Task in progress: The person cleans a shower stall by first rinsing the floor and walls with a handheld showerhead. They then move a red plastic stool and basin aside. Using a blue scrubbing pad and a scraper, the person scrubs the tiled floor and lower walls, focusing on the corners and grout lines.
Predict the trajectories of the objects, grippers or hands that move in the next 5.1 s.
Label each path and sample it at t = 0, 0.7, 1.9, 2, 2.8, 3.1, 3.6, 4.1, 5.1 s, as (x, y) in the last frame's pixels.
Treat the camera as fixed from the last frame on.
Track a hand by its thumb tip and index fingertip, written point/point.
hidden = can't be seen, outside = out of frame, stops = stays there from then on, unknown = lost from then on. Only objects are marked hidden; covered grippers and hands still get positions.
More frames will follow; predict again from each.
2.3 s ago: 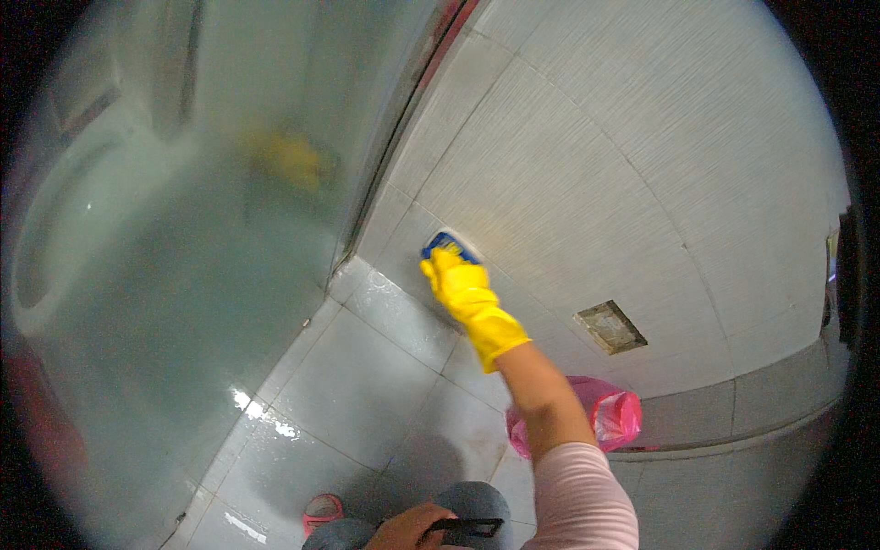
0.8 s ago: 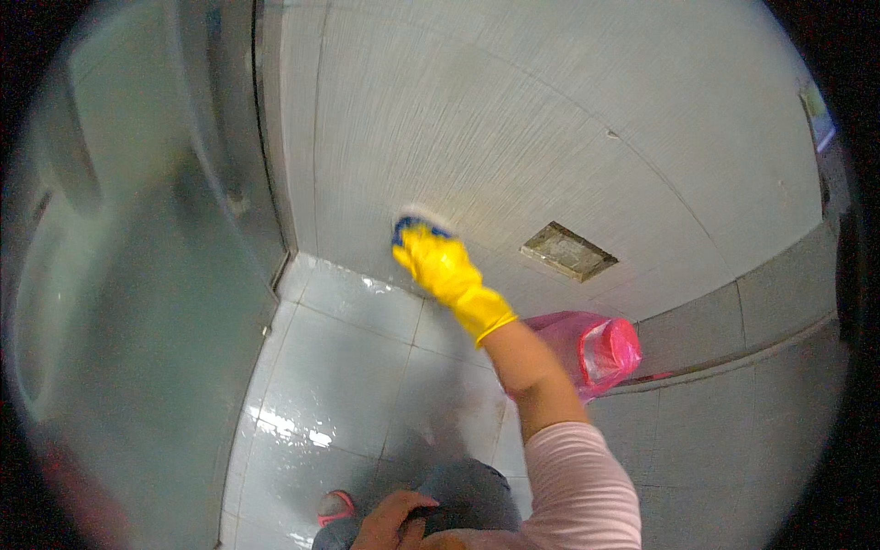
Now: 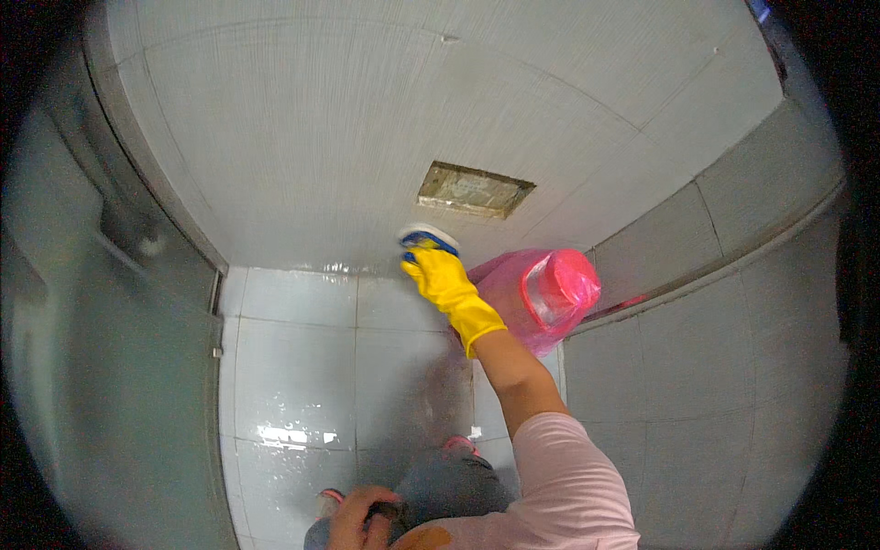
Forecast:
blue scrub brush: (428, 242) (416, 344) (450, 295) (452, 293) (389, 297) (399, 297) (373, 297) (426, 308) (525, 386)
thin black crevice brush: (385, 510) (402, 515) (385, 497) (387, 498) (356, 498) (353, 489) (352, 490) (365, 493) (396, 493)
left hand: (375, 509)/(386, 497) (385, 514)/(400, 494) (372, 490)/(391, 475) (373, 491)/(391, 478) (352, 498)/(363, 483) (350, 489)/(360, 471) (369, 503)/(368, 482) (377, 503)/(384, 488) (407, 497)/(414, 491)
right hand: (406, 263)/(412, 252) (422, 327)/(414, 328) (438, 287)/(444, 288) (441, 284)/(446, 285) (400, 278)/(402, 285) (391, 283)/(395, 286) (366, 281)/(374, 284) (419, 301)/(426, 300) (532, 369)/(532, 374)

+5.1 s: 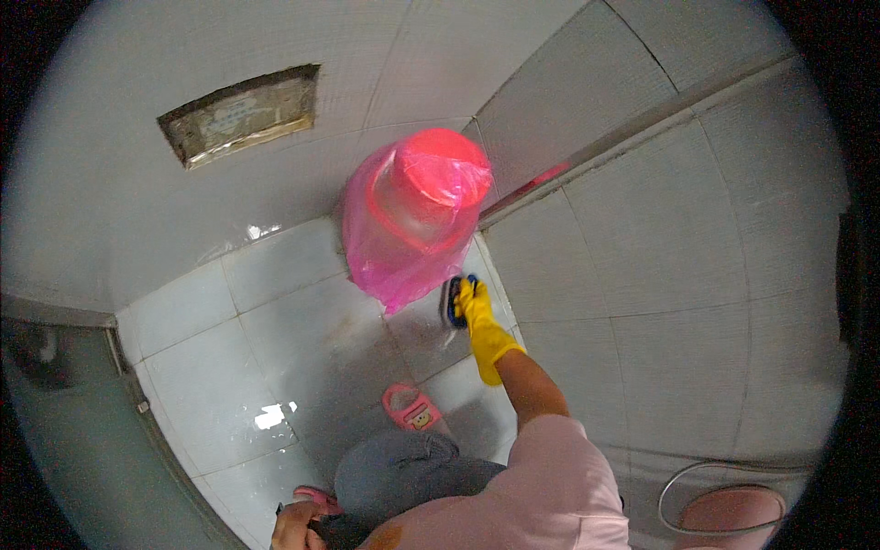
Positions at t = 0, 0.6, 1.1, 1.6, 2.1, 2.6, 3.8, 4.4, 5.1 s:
blue scrub brush: (458, 301) (476, 267) (472, 273) (492, 311) (468, 317) (305, 358) (195, 327) (263, 427) (269, 422)
thin black crevice brush: (305, 522) (298, 486) (293, 478) (296, 481) (307, 500) (319, 530) outside outside (213, 492)
left hand: (318, 525)/(327, 511) (299, 484)/(303, 472) (289, 479)/(287, 467) (296, 482)/(296, 470) (298, 512)/(301, 493) (315, 542)/(312, 522) outside outside (243, 535)/(247, 521)
right hand: (460, 280)/(462, 285) (469, 251)/(471, 248) (477, 258)/(486, 257) (489, 297)/(496, 299) (458, 308)/(469, 305) (314, 368)/(308, 354) (198, 343)/(189, 331) (261, 438)/(247, 425) (213, 491)/(203, 492)

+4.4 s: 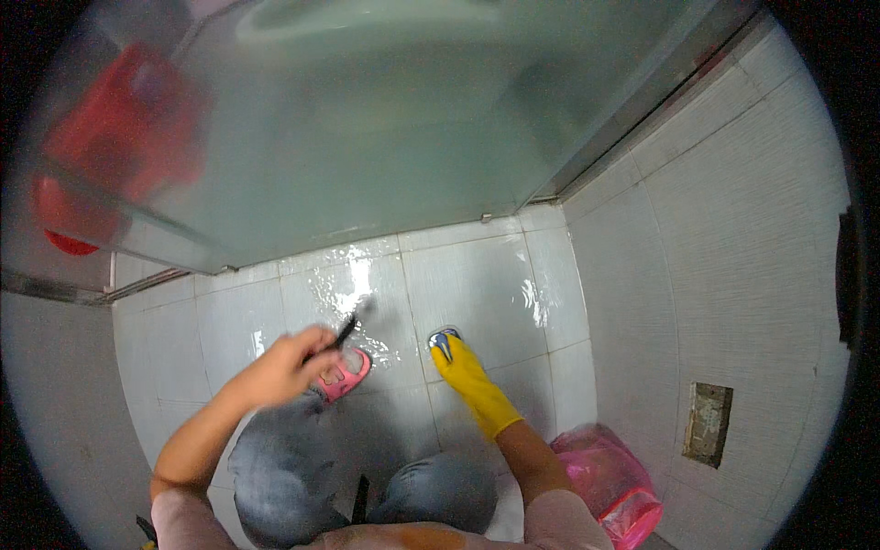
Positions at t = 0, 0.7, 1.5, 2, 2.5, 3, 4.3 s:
blue scrub brush: (444, 345) (455, 359) (455, 359) (455, 359) (455, 359) (455, 359) hidden
thin black crevice brush: (337, 340) (473, 346) (395, 404) (370, 386) (360, 383) (358, 347) (193, 273)
frosted glass sliding door: (303, 131) (303, 131) (265, 121) (328, 87) (326, 99) (297, 110) (289, 101)
left hand: (335, 358)/(335, 355) (363, 311)/(372, 315) (95, 222)/(102, 211) (137, 228)/(139, 221) (145, 238)/(148, 231) (158, 265)/(154, 259) (197, 407)/(169, 405)
right hand: (437, 343)/(447, 328) (477, 349)/(472, 331) (399, 410)/(397, 412) (344, 360)/(353, 362) (353, 357)/(362, 359) (353, 350)/(363, 351) (200, 285)/(203, 274)

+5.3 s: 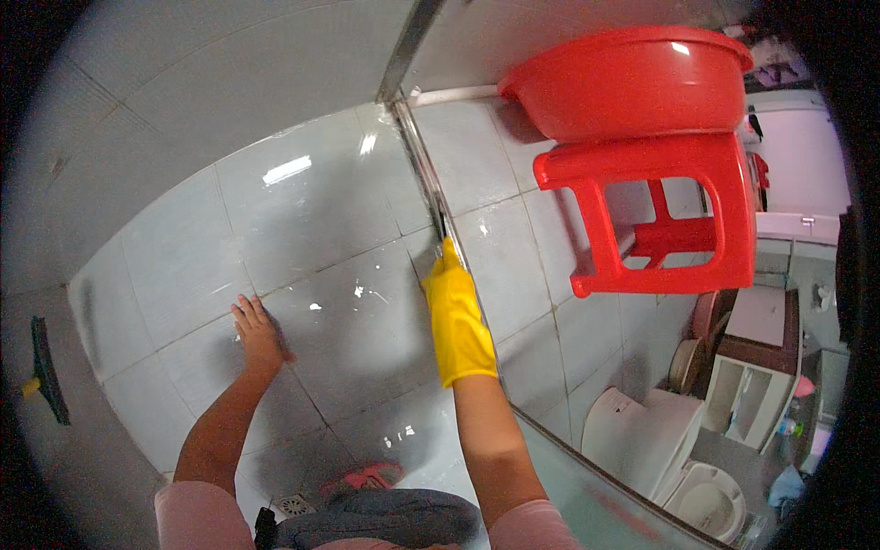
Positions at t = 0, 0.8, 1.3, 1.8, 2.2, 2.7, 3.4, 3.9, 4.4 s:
thin black crevice brush: (444, 235) (431, 230) (414, 180) (412, 160) (417, 163) (397, 138) (365, 173) (355, 232) (407, 288)
right hand: (438, 266)/(448, 248) (429, 259)/(437, 241) (411, 203)/(422, 191) (396, 189)/(405, 178) (405, 188)/(411, 177) (390, 162)/(397, 152) (381, 195)/(386, 181) (366, 267)/(361, 266) (412, 321)/(408, 310)

